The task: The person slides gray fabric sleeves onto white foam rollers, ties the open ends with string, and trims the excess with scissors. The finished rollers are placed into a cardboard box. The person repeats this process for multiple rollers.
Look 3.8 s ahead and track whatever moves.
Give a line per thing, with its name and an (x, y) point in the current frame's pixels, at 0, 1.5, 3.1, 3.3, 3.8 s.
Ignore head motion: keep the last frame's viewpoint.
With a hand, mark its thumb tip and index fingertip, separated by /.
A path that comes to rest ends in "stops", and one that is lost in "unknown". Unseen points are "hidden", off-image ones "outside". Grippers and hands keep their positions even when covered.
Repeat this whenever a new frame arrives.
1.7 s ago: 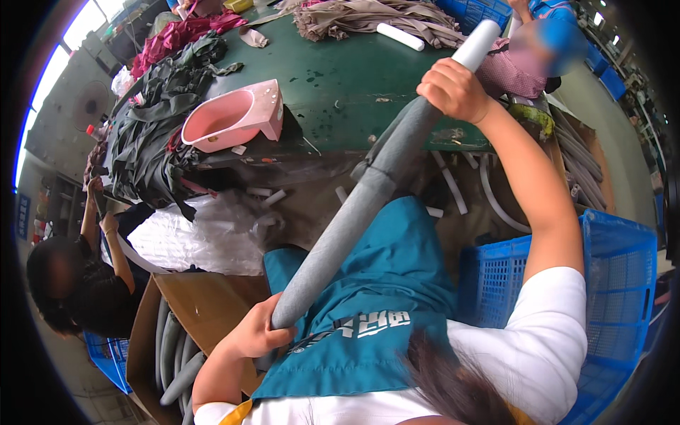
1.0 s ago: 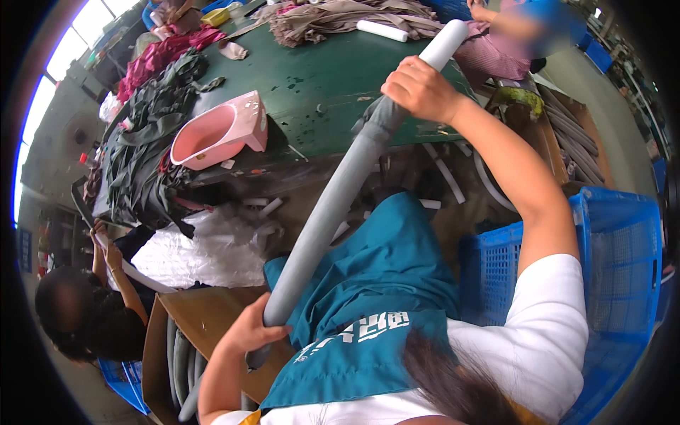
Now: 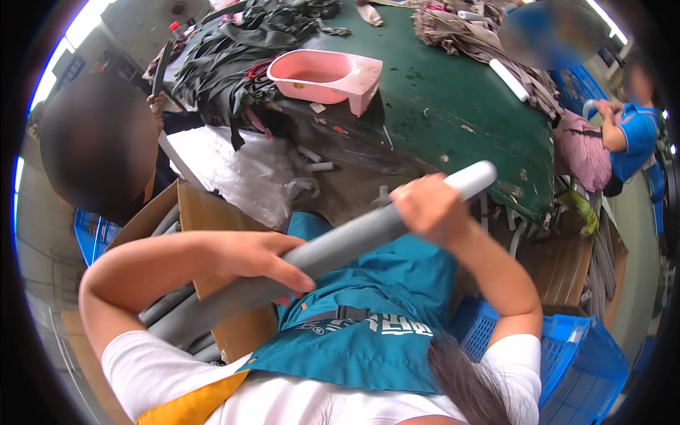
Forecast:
foam roller in gray fabric sleeve: (313, 258) (222, 243) (270, 223) (288, 206) (338, 186)
red-handled scissors: hidden (276, 68) (370, 190) (390, 178) (435, 183)
left hand: (314, 287)/(311, 274) (231, 183)/(229, 186) (324, 155)/(328, 165) (348, 144)/(350, 155) (404, 148)/(401, 159)
right hand: (408, 197)/(407, 189) (259, 70)/(277, 74) (347, 192)/(351, 191) (365, 181)/(372, 183) (414, 185)/(425, 194)

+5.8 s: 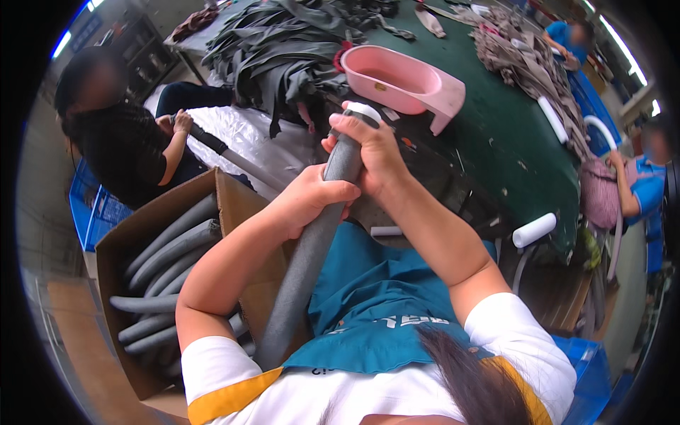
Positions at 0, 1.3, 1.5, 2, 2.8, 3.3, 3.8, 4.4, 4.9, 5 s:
foam roller in gray fabric sleeve: (308, 255) (432, 268) (430, 259) (428, 239) (422, 250) (437, 253) (505, 271) (510, 264) (495, 230) (490, 232)
left hand: (358, 192)/(353, 187) (392, 303)/(411, 248) (395, 292)/(405, 243) (416, 261)/(440, 222) (438, 275)/(472, 247) (457, 267)/(480, 232) (458, 296)/(466, 262) (485, 300)/(481, 269) (465, 280)/(443, 269) (440, 286)/(419, 278)
right hand: (338, 116)/(342, 106) (540, 218)/(531, 218) (542, 218)/(527, 215) (512, 250)/(512, 242) (491, 271)/(494, 258) (490, 275)/(503, 231) (593, 234)/(575, 217) (598, 224)/(567, 179) (606, 189)/(601, 188) (610, 192)/(604, 180)

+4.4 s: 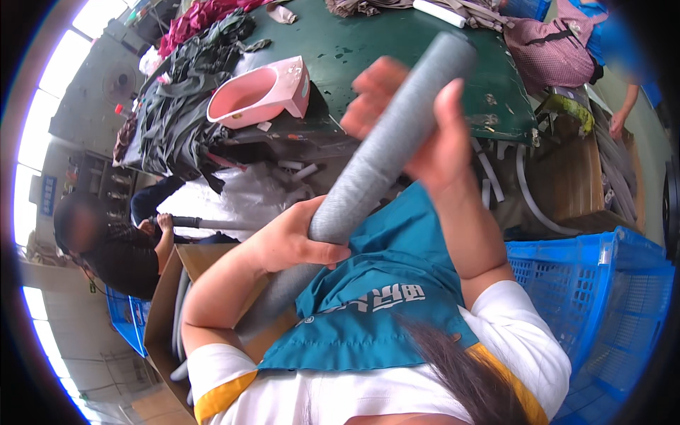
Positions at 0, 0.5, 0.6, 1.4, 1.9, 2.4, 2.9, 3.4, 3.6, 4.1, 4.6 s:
foam roller in gray fabric sleeve: (340, 212) (371, 171) (386, 170) (378, 159) (360, 191) (239, 236) (174, 320) hidden hidden hidden hidden
left hand: (350, 259)/(351, 223) (320, 248)/(322, 241) (299, 263)/(303, 260) (267, 206)/(319, 238) (304, 255)/(339, 245) (205, 282)/(186, 256) (158, 370)/(137, 360) (175, 274)/(150, 252) (202, 199)/(194, 184) (207, 120)/(208, 113) (175, 75)/(177, 68)
right hand: (458, 78)/(372, 69) (510, 32)/(504, 35) (532, 33)/(515, 26) (485, 50)/(476, 58) (459, 58)/(450, 65) (287, 241)/(259, 179) (201, 297)/(174, 281) (316, 147)/(309, 144) (340, 142)/(320, 138) (336, 147)/(328, 144) (336, 147)/(328, 143)

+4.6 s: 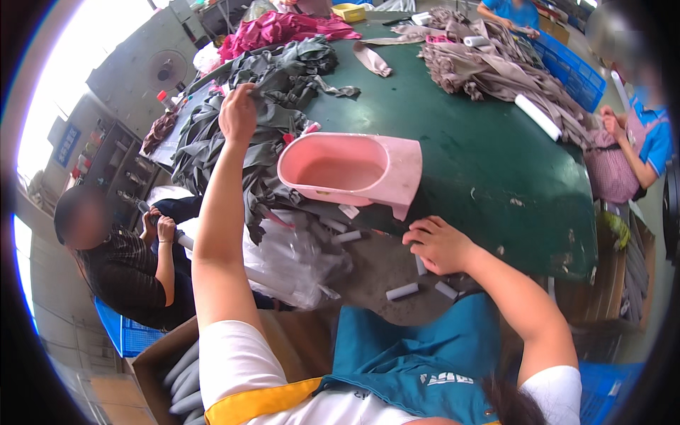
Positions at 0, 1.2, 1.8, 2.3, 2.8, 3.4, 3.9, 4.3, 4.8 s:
gray fabric sleeve: (255, 96) (318, 148) (324, 137) (270, 228) (347, 306) (327, 309) (318, 276) (352, 308) (349, 311)
left hand: (248, 95)/(253, 87) (314, 157)/(313, 156) (338, 128)/(322, 148) (275, 223)/(267, 217) (339, 288)/(339, 284) (333, 273)/(336, 275) (314, 271)/(313, 274) (334, 272)/(325, 271) (310, 277)/(305, 276)
right hand: (425, 257)/(420, 251) (421, 255)/(412, 249) (424, 254)/(415, 248) (425, 248)/(406, 239) (448, 240)/(428, 222) (493, 236)/(480, 214) (492, 237)/(476, 214) (486, 244)/(464, 221) (485, 242)/(465, 218)

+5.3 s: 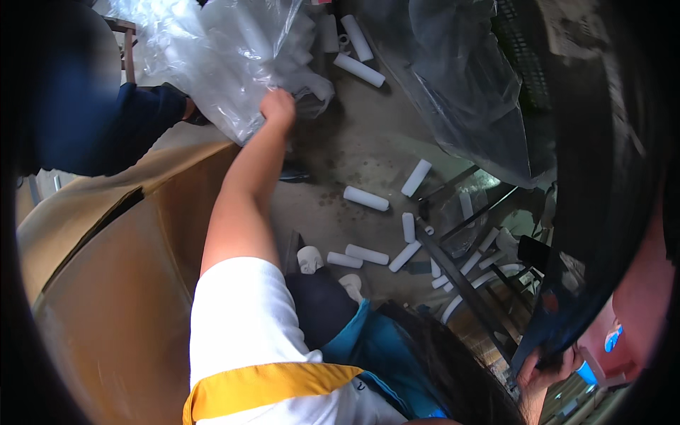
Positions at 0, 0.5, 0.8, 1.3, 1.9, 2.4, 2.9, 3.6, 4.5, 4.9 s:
gray fabric sleeve: (291, 170) (396, 209) (486, 390) outside outside outside (427, 382) (425, 377) (409, 352) (410, 350)
white foam roller: hidden (315, 119) (417, 268) (498, 355) outside (372, 397) stops
left hand: (285, 97)/(281, 101) (382, 225)/(381, 221) (461, 387)/(485, 393) (463, 422)/outside outside outside (426, 377)/(431, 372) (421, 372)/(427, 367) (402, 360)/(397, 359) (401, 355)/(408, 347)
right hand: (541, 352)/(568, 350) (531, 334)/(558, 328) (490, 367)/(518, 382) (523, 406)/(533, 408) outside outside (437, 387)/(436, 387) (429, 388)/(435, 378) (413, 346)/(419, 348) (416, 349)/(424, 353)

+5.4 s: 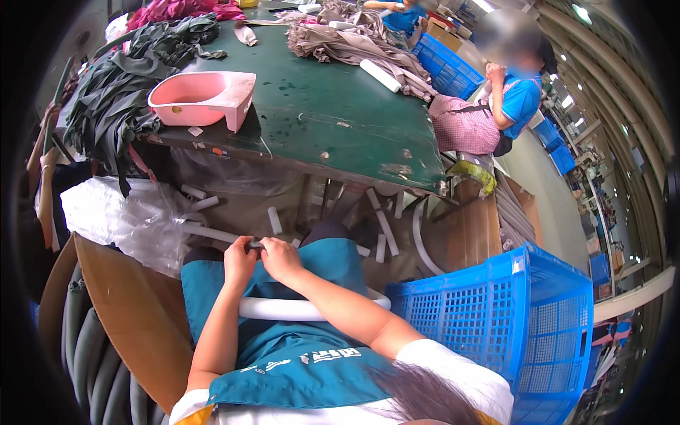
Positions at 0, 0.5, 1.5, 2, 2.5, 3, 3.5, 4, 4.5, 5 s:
gray fabric sleeve: (255, 245) (254, 244) (260, 256) (265, 243) (243, 261) (233, 237) (230, 231) (216, 228) (235, 219) (231, 219)
white foam roller: (306, 310) (306, 310) (306, 310) (306, 310) (306, 310) (322, 289) (303, 282) (301, 285) (302, 285) (313, 278)
left hand: (252, 248)/(250, 239) (252, 251)/(249, 243) (253, 258)/(249, 250) (261, 254)/(251, 257) (240, 228)/(256, 237) (227, 217)/(233, 219) (232, 213)/(236, 209) (230, 223)/(219, 209) (252, 224)/(245, 202) (264, 220)/(259, 209)
right hand: (263, 250)/(264, 244) (264, 249)/(265, 240) (265, 254)/(266, 247) (275, 240)/(274, 232) (251, 261)/(250, 246) (293, 301)/(283, 272) (270, 274)/(263, 251) (265, 261)/(266, 252) (271, 256)/(279, 243) (291, 285)/(296, 279)

